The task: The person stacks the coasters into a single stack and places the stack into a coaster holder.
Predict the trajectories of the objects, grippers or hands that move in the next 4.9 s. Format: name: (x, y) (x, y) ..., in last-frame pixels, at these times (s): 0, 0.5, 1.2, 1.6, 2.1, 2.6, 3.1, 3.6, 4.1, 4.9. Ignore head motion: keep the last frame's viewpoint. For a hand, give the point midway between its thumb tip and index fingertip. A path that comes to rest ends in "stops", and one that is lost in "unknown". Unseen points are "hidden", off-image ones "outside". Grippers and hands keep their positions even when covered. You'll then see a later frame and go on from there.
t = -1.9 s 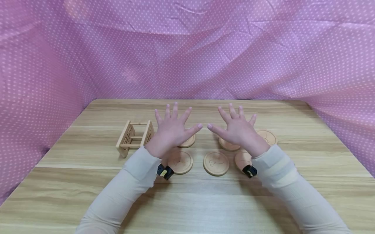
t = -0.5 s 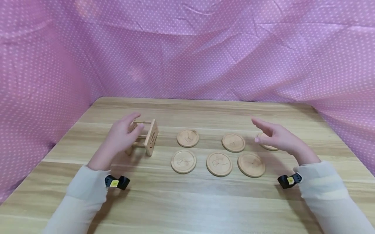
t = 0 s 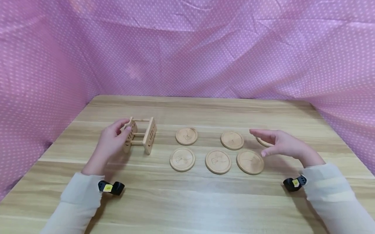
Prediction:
round wooden coaster: (250, 162) (250, 162) (250, 161) (249, 160) (249, 160) (241, 157) (227, 157) (219, 158) stops
right hand: (252, 143) (251, 155) (247, 160) (246, 160) (246, 160) (238, 156) (225, 157) (217, 158) stops

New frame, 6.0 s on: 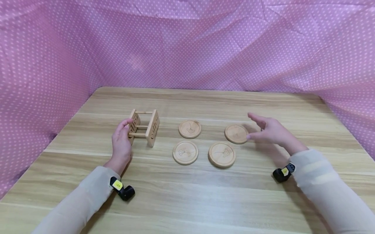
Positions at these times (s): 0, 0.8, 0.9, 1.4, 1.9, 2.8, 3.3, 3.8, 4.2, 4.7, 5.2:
round wooden coaster: (273, 132) (273, 132) (273, 132) (273, 132) (272, 132) (261, 132) (255, 132) (246, 133) (239, 136) (235, 142) (227, 148)
right hand: (244, 125) (264, 120) (266, 121) (267, 125) (266, 128) unknown

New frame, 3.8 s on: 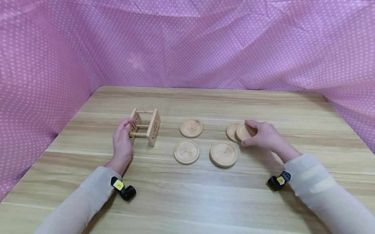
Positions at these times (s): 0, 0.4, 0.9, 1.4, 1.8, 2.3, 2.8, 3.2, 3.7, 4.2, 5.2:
round wooden coaster: (248, 133) (241, 135) (236, 142) (228, 148) (225, 151) stops
right hand: (240, 132) (235, 135) (229, 141) (221, 148) (218, 150) (218, 151) (220, 140) (227, 129) (233, 128) (234, 131) (235, 132)

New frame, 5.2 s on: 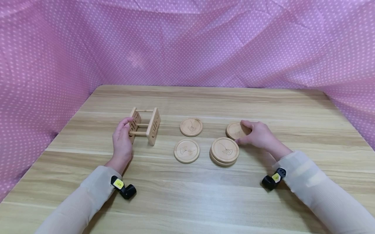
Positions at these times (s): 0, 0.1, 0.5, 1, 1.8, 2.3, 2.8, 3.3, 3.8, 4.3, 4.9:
round wooden coaster: (237, 131) (237, 131) (236, 128) (233, 129) (226, 142) (226, 147) stops
right hand: (235, 130) (235, 129) (234, 127) (230, 129) (224, 143) (223, 148) (223, 149) (223, 143) (212, 137) (195, 144) (185, 147)

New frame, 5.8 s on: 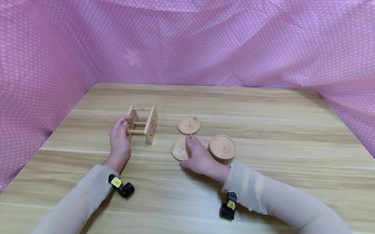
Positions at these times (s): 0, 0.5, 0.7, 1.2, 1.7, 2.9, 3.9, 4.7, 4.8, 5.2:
pale round wooden coaster: (184, 149) (184, 149) (184, 150) (182, 151) (179, 149) (204, 142) (224, 143) (222, 145) stops
right hand: (180, 149) (181, 149) (180, 153) (180, 159) (178, 147) (201, 142) (221, 142) (221, 143) (221, 143) (221, 135)

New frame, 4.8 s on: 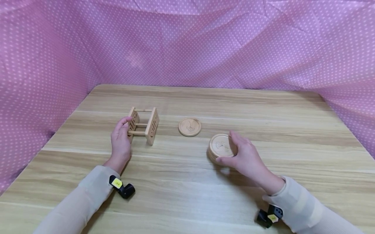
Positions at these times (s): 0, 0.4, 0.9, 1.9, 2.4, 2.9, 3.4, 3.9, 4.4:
right hand: (222, 144) (222, 137) (213, 120) (203, 115) (195, 123) (192, 125) (191, 125) (188, 125) (187, 128)

